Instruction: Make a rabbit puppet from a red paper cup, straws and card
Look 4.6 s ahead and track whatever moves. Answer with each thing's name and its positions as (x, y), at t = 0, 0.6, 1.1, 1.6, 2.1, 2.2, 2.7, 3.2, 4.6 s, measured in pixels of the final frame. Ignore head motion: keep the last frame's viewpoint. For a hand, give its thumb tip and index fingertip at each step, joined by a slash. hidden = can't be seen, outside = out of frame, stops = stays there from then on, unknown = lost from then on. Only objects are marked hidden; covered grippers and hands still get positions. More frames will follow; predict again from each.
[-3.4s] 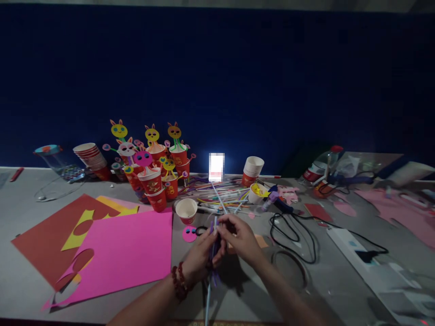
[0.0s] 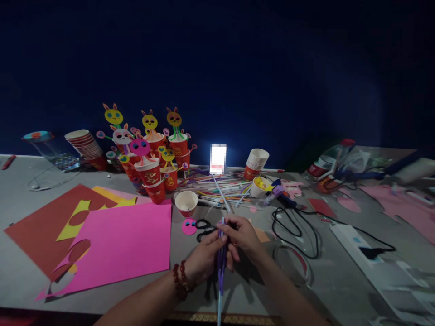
bundle of purple and pale blue straws: (222, 257) (221, 259) (221, 260) (223, 260) (223, 259) (222, 258) (222, 257) (221, 258) (211, 257)
left hand: (228, 234)/(233, 241) (229, 236)/(231, 245) (228, 236)/(231, 244) (229, 235)/(233, 244) (229, 235)/(231, 243) (227, 233)/(231, 243) (222, 226)/(237, 240) (227, 234)/(231, 244) (217, 235)/(221, 243)

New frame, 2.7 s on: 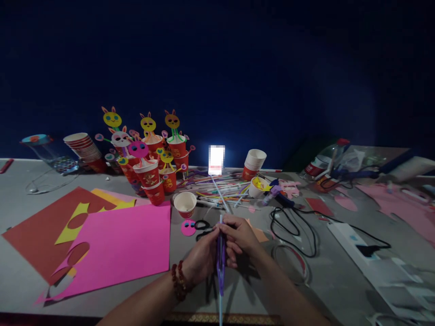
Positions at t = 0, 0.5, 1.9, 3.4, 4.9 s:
bundle of purple and pale blue straws: (221, 257) (220, 258) (210, 257) (208, 259) (208, 260)
left hand: (221, 227)/(235, 240) (226, 234)/(230, 244) (215, 235)/(220, 243) stops
right hand: (218, 223)/(219, 233) (217, 224)/(217, 233) (215, 222)/(212, 228) (268, 198)/(272, 198) (279, 214)/(280, 210)

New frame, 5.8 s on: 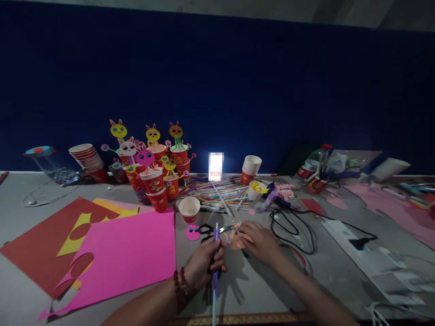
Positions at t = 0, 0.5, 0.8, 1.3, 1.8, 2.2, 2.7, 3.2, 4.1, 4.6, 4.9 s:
right hand: (242, 236)/(238, 233) (243, 237)/(237, 234) (241, 238)/(235, 234) (241, 236)/(236, 236) (224, 234)/(220, 235) (213, 234)/(219, 242) (215, 233)/(218, 240) (215, 233)/(221, 238) (213, 234)/(218, 242) stops

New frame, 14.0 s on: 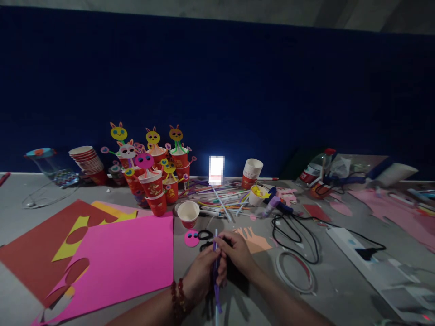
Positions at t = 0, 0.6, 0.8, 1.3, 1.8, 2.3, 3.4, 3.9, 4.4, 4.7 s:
right hand: (214, 237)/(219, 249) (215, 237)/(218, 249) (215, 237)/(218, 249) (215, 237)/(219, 249) (216, 237)/(219, 248) (215, 237)/(218, 248) (232, 229)/(226, 233) (212, 241)/(215, 247) (212, 240)/(210, 249) (213, 240)/(211, 248)

